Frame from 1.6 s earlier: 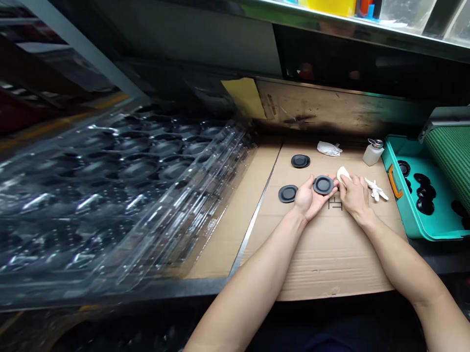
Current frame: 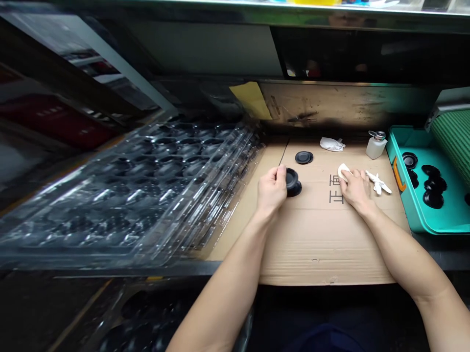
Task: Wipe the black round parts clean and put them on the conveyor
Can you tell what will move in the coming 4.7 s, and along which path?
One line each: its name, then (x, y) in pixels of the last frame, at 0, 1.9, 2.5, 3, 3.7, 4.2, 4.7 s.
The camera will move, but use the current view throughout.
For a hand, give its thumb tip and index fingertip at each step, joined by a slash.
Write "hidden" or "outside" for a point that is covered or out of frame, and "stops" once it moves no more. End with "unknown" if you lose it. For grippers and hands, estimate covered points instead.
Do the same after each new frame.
black round disc: (291, 179) (283, 194) stops
black round disc: hidden (415, 152) (321, 177) (324, 174) (323, 178) (325, 175) (327, 176)
white wiping cloth: (343, 171) hidden (328, 175) (331, 165) (328, 173) (334, 174) (333, 167)
left hand: (286, 166)/(291, 177) (423, 153)/(420, 141) (320, 168)/(327, 167) (321, 168)/(332, 163) (320, 170)/(331, 163) (322, 168)/(330, 163) (327, 170)/(333, 164)
right hand: (341, 179)/(341, 173) (342, 180)/(342, 174) (327, 185)/(324, 174) (326, 180)/(325, 169) (328, 180)/(326, 170) (332, 181)/(334, 163) (332, 174)/(336, 165)

